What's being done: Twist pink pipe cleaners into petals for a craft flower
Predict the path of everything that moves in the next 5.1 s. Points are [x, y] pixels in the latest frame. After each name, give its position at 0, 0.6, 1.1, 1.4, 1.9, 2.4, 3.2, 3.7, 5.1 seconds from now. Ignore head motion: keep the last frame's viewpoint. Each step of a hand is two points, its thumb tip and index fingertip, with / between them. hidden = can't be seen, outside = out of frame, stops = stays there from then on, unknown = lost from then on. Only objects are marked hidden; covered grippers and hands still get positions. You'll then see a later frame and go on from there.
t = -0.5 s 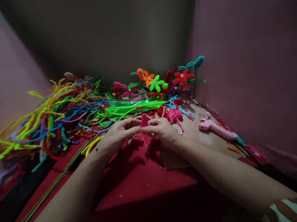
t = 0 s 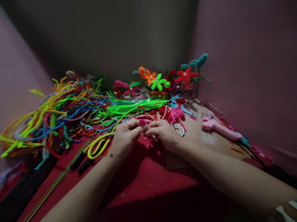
pink pipe cleaner: [143, 125] [144, 128] [141, 127] [141, 126] [142, 125] [138, 124] [140, 127] [140, 125] [143, 136]
left hand: [147, 126]/[146, 129] [143, 123]/[144, 125] [137, 119]/[139, 123] [139, 123]/[140, 125] [143, 126]/[144, 125] [132, 115]/[132, 119] [139, 125]/[138, 126] [134, 119]/[132, 127] [146, 135]/[140, 140]
right hand: [146, 134]/[150, 136] [146, 134]/[150, 138] [147, 133]/[154, 139] [143, 131]/[146, 137] [145, 130]/[149, 138] [147, 130]/[150, 137] [144, 128]/[146, 133] [145, 127]/[148, 131] [144, 127]/[143, 127]

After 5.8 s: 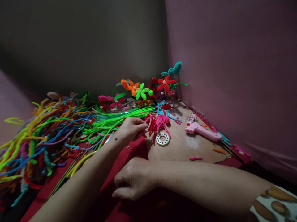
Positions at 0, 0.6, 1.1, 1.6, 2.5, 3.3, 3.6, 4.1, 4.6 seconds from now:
pink pipe cleaner: [149, 123] [156, 123] [155, 124] [156, 125] [157, 124] [152, 132] stops
left hand: [150, 125]/[147, 131] [156, 129]/[157, 128] [153, 124]/[152, 121] [158, 123]/[155, 120] [157, 124]/[155, 120] [117, 127]/[116, 130] [84, 146]/[85, 146] [114, 142]/[113, 144] [126, 139]/[124, 143]
right hand: [113, 197]/[120, 192] [120, 189]/[119, 190] [123, 187]/[124, 187] [121, 189]/[119, 190] [121, 190]/[117, 190] [110, 191]/[111, 186] [113, 180]/[118, 176] [117, 169]/[121, 169] [126, 124]/[121, 127]

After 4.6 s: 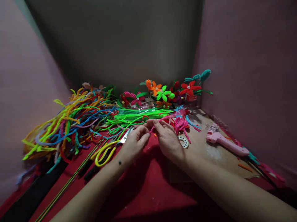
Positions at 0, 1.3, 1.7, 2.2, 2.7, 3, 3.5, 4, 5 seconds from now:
pink pipe cleaner: [153, 125] [150, 125] [145, 124] [144, 127] [145, 126] [144, 126] [137, 128] [133, 135] [159, 134]
left hand: [150, 134]/[148, 138] [129, 127]/[129, 131] [116, 119]/[116, 123] [117, 122]/[113, 123] [113, 120]/[112, 122] [110, 121]/[110, 120] [90, 118]/[90, 117] [66, 120]/[69, 124] [152, 141]/[153, 146]
right hand: [154, 120]/[148, 123] [183, 105]/[178, 103] [181, 108]/[176, 106] [178, 107]/[177, 115] [181, 106]/[177, 110] [180, 108]/[176, 107] [174, 114]/[170, 109] [173, 115]/[166, 111] [168, 116]/[163, 113]

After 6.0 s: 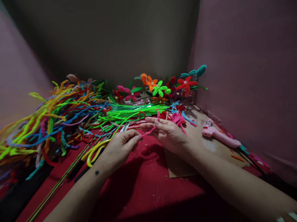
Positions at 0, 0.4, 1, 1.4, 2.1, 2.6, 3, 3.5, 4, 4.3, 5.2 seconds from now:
pink pipe cleaner: [152, 130] [154, 131] [147, 134] [147, 132] [138, 132] [151, 159] [142, 149] [134, 135] [137, 140] [133, 137] [129, 125]
left hand: [143, 137]/[142, 145] [147, 143]/[142, 152] [150, 148]/[148, 130] [147, 143]/[148, 127] [135, 126]/[131, 126] [144, 129]/[145, 131] [139, 125]/[141, 124] [121, 120]/[122, 121] [127, 122]/[128, 122] [125, 120]/[125, 121] [141, 128]/[140, 131]
right hand: [154, 123]/[149, 119] [155, 119]/[149, 119] [145, 134]/[148, 144] [145, 140]/[148, 147] [144, 133]/[144, 144] [147, 129]/[144, 141] [144, 142]/[144, 145] [141, 147]/[139, 149] [142, 140]/[141, 147] [139, 144]/[144, 156] [143, 141]/[142, 139]

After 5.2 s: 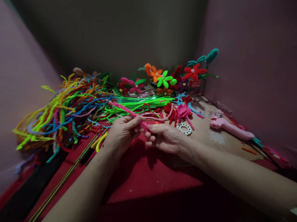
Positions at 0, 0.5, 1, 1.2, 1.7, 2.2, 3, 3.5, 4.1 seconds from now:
pink pipe cleaner: [133, 115] [132, 113] [133, 113] [133, 113] [136, 114] [139, 121] [138, 113] [136, 114] [136, 118]
left hand: [144, 117]/[143, 121] [148, 123]/[147, 126] [149, 123]/[141, 133] [149, 123]/[142, 133] [150, 123]/[142, 133] [140, 115]/[136, 122] [150, 125]/[148, 129] [149, 123]/[144, 127] [145, 120]/[138, 125]
right hand: [147, 130]/[145, 129] [149, 126]/[147, 128] [148, 131]/[151, 141] [148, 131]/[151, 141] [148, 131]/[150, 139] [148, 134]/[155, 141] [148, 131]/[147, 132] [148, 129]/[147, 133] [148, 131]/[148, 137]

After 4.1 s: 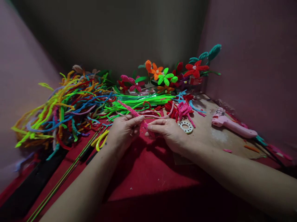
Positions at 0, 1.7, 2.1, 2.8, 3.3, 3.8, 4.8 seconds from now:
pink pipe cleaner: [136, 115] [147, 124] [148, 116] [142, 139] [139, 115] [142, 110] [155, 113]

